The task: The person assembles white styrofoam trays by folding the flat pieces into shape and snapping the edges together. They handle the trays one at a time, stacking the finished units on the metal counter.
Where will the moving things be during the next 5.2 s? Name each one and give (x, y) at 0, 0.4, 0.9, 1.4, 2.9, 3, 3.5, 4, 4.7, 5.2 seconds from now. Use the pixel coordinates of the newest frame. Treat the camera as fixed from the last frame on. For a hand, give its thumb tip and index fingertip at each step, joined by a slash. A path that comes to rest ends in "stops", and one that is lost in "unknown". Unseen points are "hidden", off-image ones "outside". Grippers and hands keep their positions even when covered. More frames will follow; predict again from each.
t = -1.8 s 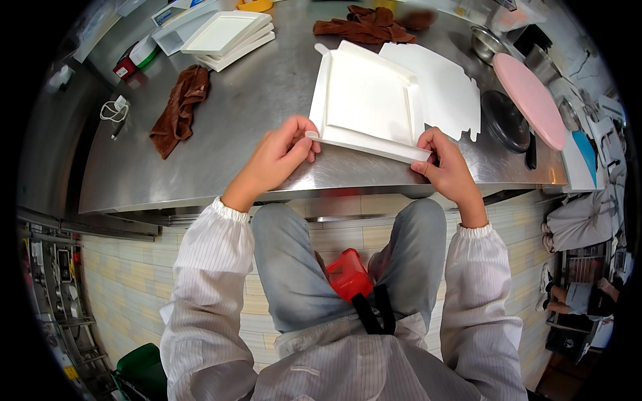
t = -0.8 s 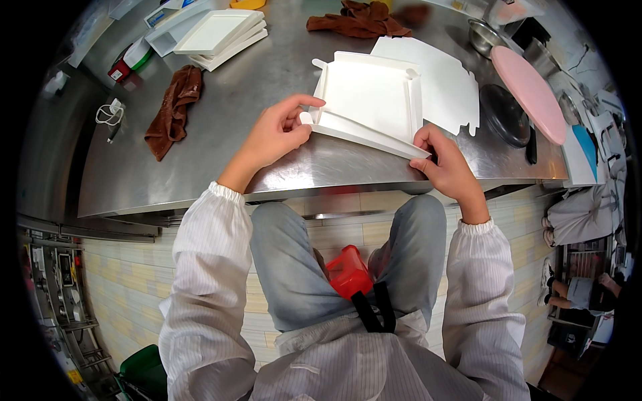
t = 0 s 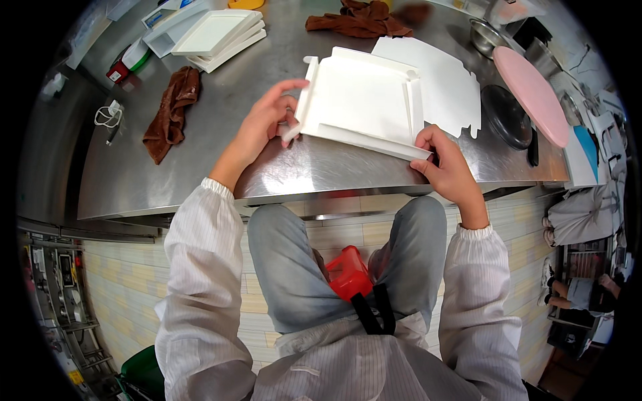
white folded tray: (361, 102) (358, 103) (356, 108) (357, 106) (370, 107) (370, 107) (356, 93) (359, 100) (375, 103) (374, 100)
left hand: (290, 109)/(307, 86) (308, 90)/(307, 98) (318, 106)/(302, 104) (299, 98)/(296, 100) (318, 102)/(312, 102) (319, 102)/(313, 102) (304, 93)/(311, 87) (317, 103)/(318, 99) (331, 111)/(330, 108) (329, 68)/(323, 94)
right hand: (413, 163)/(419, 148) (413, 163)/(418, 149) (410, 165)/(414, 149) (407, 165)/(412, 147) (407, 167)/(411, 151) (407, 166)/(411, 151) (414, 164)/(415, 156) (417, 163)/(416, 157) (412, 164)/(408, 156) (410, 161)/(406, 155)

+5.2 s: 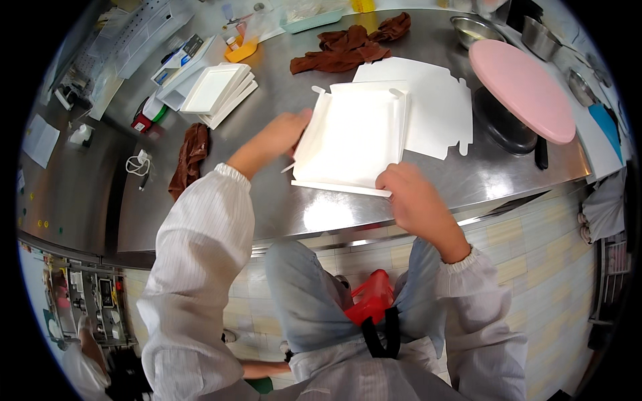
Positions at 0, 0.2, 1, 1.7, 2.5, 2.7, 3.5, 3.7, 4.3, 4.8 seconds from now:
white folded tray: (353, 137) (342, 138) (348, 139) (350, 135) (358, 120) (347, 126) (345, 134) (342, 143) (339, 147) (340, 150)
left hand: (310, 112)/(312, 136) (291, 104)/(309, 116) (309, 100)/(320, 111) (322, 138)/(327, 155) (301, 156)/(299, 139) (301, 159)/(293, 140) (299, 196)/(297, 147) (298, 195)/(300, 164) (296, 194)/(298, 188) (296, 201)/(304, 191)
right hand: (393, 194)/(385, 189) (400, 193)/(388, 186) (414, 198)/(398, 191) (416, 185)/(405, 181) (412, 183)/(400, 177) (409, 185)/(395, 180) (401, 188)/(391, 182) (397, 188)/(393, 182) (399, 188)/(399, 182) (403, 189)/(398, 184)

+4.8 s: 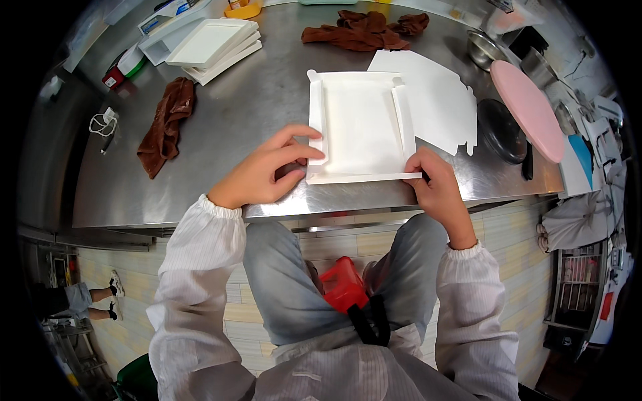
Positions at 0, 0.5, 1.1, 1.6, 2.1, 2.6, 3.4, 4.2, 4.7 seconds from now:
white folded tray: (361, 127) (361, 130) (361, 123) (363, 127) (361, 129) (361, 127) (362, 128) (373, 141) (374, 142)
left hand: (304, 174)/(316, 164) (305, 188)/(312, 175) (311, 178)/(309, 162) (323, 169)/(319, 158) (320, 165)/(314, 161) (330, 183)/(321, 166) (361, 189)/(358, 185) (356, 202)/(352, 199) (359, 208)/(357, 199)
right hand: (413, 177)/(412, 171) (413, 175)/(414, 170) (406, 177)/(411, 169) (402, 177)/(405, 165) (402, 177)/(406, 164) (400, 177)/(406, 170) (367, 196)/(372, 190) (380, 211)/(384, 207) (362, 216)/(373, 208)

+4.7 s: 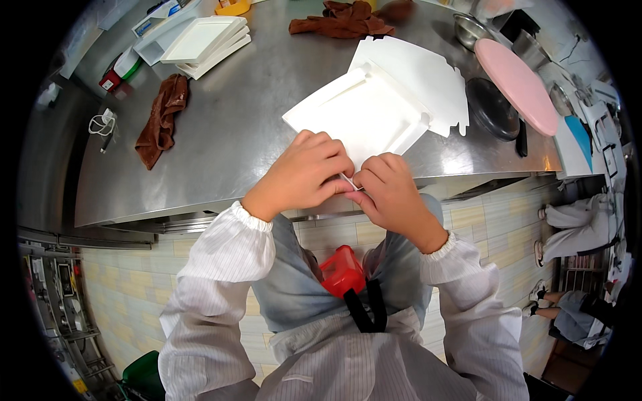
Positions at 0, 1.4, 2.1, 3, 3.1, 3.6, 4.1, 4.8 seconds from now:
white folded tray: (357, 120) (365, 116) (367, 122) (365, 123) (371, 132) (364, 146) (368, 153) (371, 147)
left hand: (346, 186)/(343, 177) (374, 199)/(365, 176) (362, 185)/(363, 166) (379, 167)/(374, 162) (331, 140)/(338, 134) (317, 172)/(335, 151) (303, 181)/(323, 153) (310, 185)/(312, 180)
right hand: (350, 194)/(360, 185) (390, 174)/(390, 177) (389, 183)/(395, 180) (400, 166)/(392, 165) (413, 157)/(404, 157) (420, 170)/(409, 164) (421, 202)/(419, 190) (429, 190)/(430, 186)

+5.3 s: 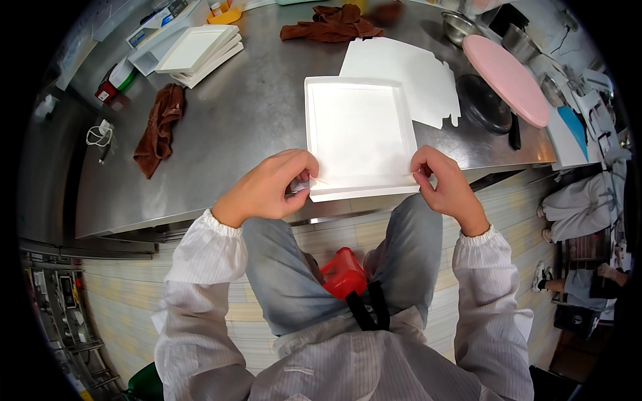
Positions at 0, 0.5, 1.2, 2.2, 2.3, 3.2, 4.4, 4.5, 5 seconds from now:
white folded tray: (360, 137) (359, 135) (359, 136) (356, 135) (357, 131) (347, 133) (352, 136) (355, 133) (341, 133)
left hand: (308, 186)/(309, 176) (314, 175)/(310, 163) (326, 155)/(319, 156) (324, 178)/(314, 168) (320, 175)/(312, 162) (326, 172)/(312, 165) (349, 194)/(343, 191) (349, 194)/(343, 192) (353, 189)/(349, 183)
right hand: (419, 175)/(418, 170) (414, 186)/(409, 168) (401, 157)/(400, 152) (400, 171)/(401, 174) (401, 171)/(400, 173) (390, 168)/(389, 167) (367, 202)/(369, 188) (368, 205)/(367, 191) (371, 194)/(375, 188)

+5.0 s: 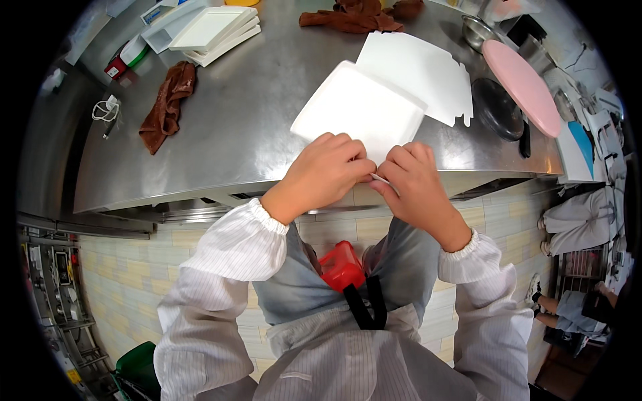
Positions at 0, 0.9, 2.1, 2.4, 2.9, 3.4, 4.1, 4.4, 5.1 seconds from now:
white folded tray: (359, 118) (348, 115) outside (187, 30) (187, 44) stops
flat white die-cut tray sheet: (417, 75) (417, 75) (417, 75) (417, 75) (428, 79) (400, 103) (378, 123) (372, 110) (369, 89)
left hand: (363, 180)/(359, 173) (358, 193)/(354, 169) (250, 42)/(239, 42) (247, 51)/(237, 33) (380, 108)/(391, 78) (372, 166)/(373, 116) (358, 141)/(350, 139) (358, 133)/(351, 122) (376, 103)/(368, 78)
right hand: (380, 186)/(385, 180) (380, 162)/(382, 162) (392, 149)/(390, 134) (387, 148)/(386, 138) (398, 130)/(404, 114) (405, 147)/(405, 134) (387, 144)/(401, 148) (380, 135)/(392, 116) (408, 100)/(418, 79)

